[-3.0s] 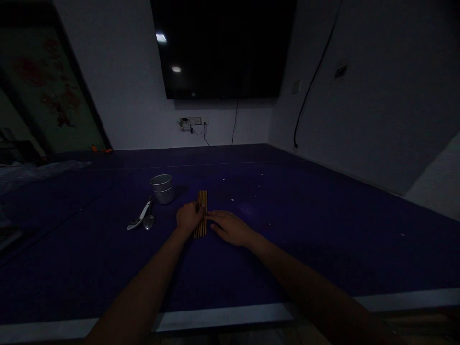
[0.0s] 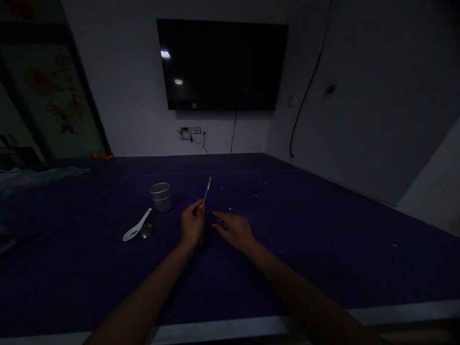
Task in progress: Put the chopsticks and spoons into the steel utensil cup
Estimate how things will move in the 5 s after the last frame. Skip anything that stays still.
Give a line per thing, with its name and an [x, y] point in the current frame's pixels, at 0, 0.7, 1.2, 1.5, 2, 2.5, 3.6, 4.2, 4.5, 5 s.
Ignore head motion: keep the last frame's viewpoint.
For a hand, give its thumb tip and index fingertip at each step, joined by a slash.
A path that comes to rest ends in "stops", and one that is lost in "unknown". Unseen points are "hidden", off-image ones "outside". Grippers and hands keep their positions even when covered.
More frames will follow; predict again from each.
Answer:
metal spoon: [206, 196] [211, 219] stops
white ceramic soup spoon: [137, 227] [137, 227] [137, 227] [137, 227] [137, 227] [137, 227] [137, 227] [137, 227] [137, 226] [129, 216]
left hand: [202, 206]/[205, 201] [208, 212]/[206, 209] [207, 220]/[195, 220] [207, 221]/[196, 220] [206, 221]/[197, 222] [207, 222]/[197, 222] [206, 221]/[197, 223] [154, 207]/[146, 204] [149, 214]/[143, 218] [139, 205]/[139, 204]
right hand: [215, 226]/[212, 214] [214, 230]/[210, 231] [214, 231]/[210, 232] [216, 232]/[210, 233] [216, 233]/[213, 234] [213, 234]/[211, 235] [212, 235]/[208, 235] [207, 233]/[207, 230] [208, 231]/[209, 230] [209, 228]/[210, 230]

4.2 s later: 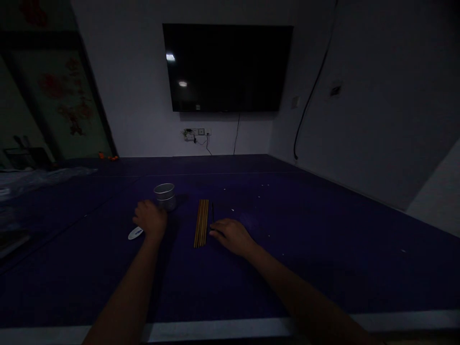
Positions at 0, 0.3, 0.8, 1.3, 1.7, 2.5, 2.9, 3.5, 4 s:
white ceramic soup spoon: [139, 229] [142, 224] [136, 214] [195, 204] [205, 213] [222, 216] [221, 219] stops
left hand: [158, 207]/[150, 204] [153, 214]/[147, 217] [143, 205]/[143, 204] [202, 205]/[201, 197] [207, 202]/[203, 203] [198, 206]/[198, 209] [199, 211]/[198, 215] [212, 223]/[218, 219] [212, 226]/[219, 221]
right hand: [209, 233]/[209, 231] [210, 231]/[211, 231] [211, 228]/[212, 231] [213, 228]/[209, 222] [208, 237]/[204, 230] [220, 227]/[223, 230] [220, 229]/[224, 232] [221, 230]/[225, 232] [222, 234]/[226, 232]

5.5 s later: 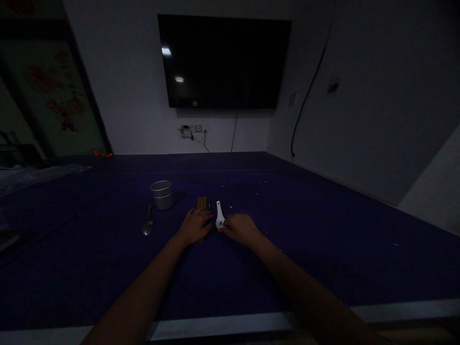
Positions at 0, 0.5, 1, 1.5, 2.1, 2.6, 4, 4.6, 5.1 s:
metal spoon: [149, 220] [149, 220] [149, 220] hidden hidden [156, 187] [227, 208] [228, 215] [228, 215]
left hand: [212, 225]/[215, 217] [211, 226]/[215, 218] [202, 209]/[200, 212] [150, 211]/[145, 208] [151, 214]/[149, 211] [159, 198]/[161, 191] [210, 208]/[208, 209] [194, 207]/[195, 209] [203, 215]/[202, 214]
right hand: [219, 230]/[225, 230] [219, 230]/[225, 229] [218, 226]/[224, 228] [217, 226]/[223, 228] [216, 225]/[223, 230] [217, 223]/[221, 228] [232, 217]/[231, 218] [239, 223]/[237, 225] [240, 227]/[236, 227]

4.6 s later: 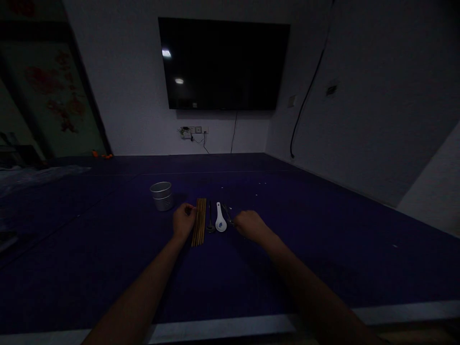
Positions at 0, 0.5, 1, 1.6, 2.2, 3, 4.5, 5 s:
bunch of wooden chopsticks: [200, 221] [200, 221] [200, 220] [198, 220] [190, 220] stops
metal spoon: [210, 220] [210, 220] [210, 220] [210, 220] [210, 220] [210, 220] [200, 217] [198, 217]
left hand: [194, 208]/[195, 210] [203, 216]/[202, 215] [206, 219]/[201, 215] [204, 219]/[199, 214] [195, 215]/[191, 211] [195, 217]/[190, 212] [209, 227]/[209, 216] [204, 227]/[205, 214]
right hand: [239, 224]/[237, 226] [240, 228]/[237, 228] [236, 221]/[234, 223] [231, 222]/[229, 223] [231, 224]/[228, 227] [230, 224]/[228, 227] [218, 229]/[220, 226] [219, 232]/[219, 226]

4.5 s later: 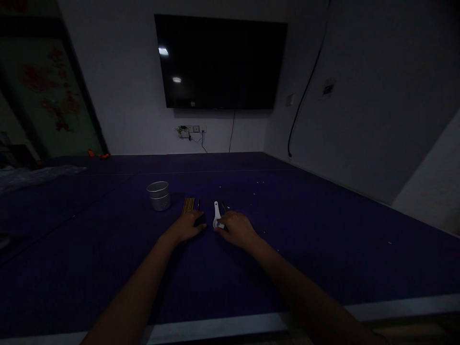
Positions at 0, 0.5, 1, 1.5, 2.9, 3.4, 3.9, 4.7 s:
white ceramic soup spoon: [217, 217] [217, 217] [215, 217] [210, 218] [205, 216] stops
metal spoon: [226, 213] [226, 213] [226, 213] [225, 212] [214, 216] stops
left hand: [207, 227]/[207, 216] [201, 227]/[203, 214] [209, 220]/[213, 210] [207, 225]/[214, 219] [204, 223]/[207, 222] stops
right hand: [215, 228]/[218, 226] [217, 232]/[216, 225] [216, 231]/[213, 225] [225, 223]/[226, 224] [217, 230]/[212, 229] stops

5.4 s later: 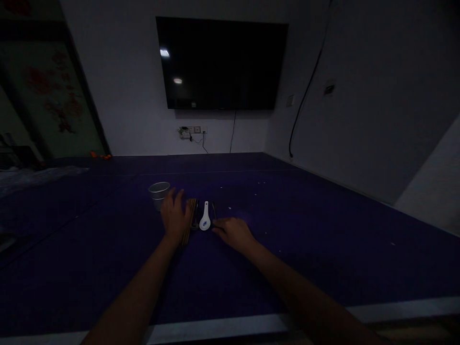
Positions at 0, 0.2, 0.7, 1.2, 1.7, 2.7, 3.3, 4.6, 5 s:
steel utensil cup: [161, 196] [161, 196] [160, 196] [175, 189] [224, 206] [241, 203] stops
left hand: [187, 203]/[183, 190] [175, 198]/[149, 188] [172, 200]/[140, 193] [187, 198]/[158, 185] [224, 220]/[208, 192] [186, 213]/[180, 219] stops
right hand: [214, 230]/[212, 228] [213, 226]/[213, 224] [215, 225]/[213, 223] [218, 216]/[217, 202] [216, 218]/[225, 198] [232, 207]/[245, 199] [232, 207]/[245, 198] [212, 229]/[207, 227] [212, 227]/[210, 227]

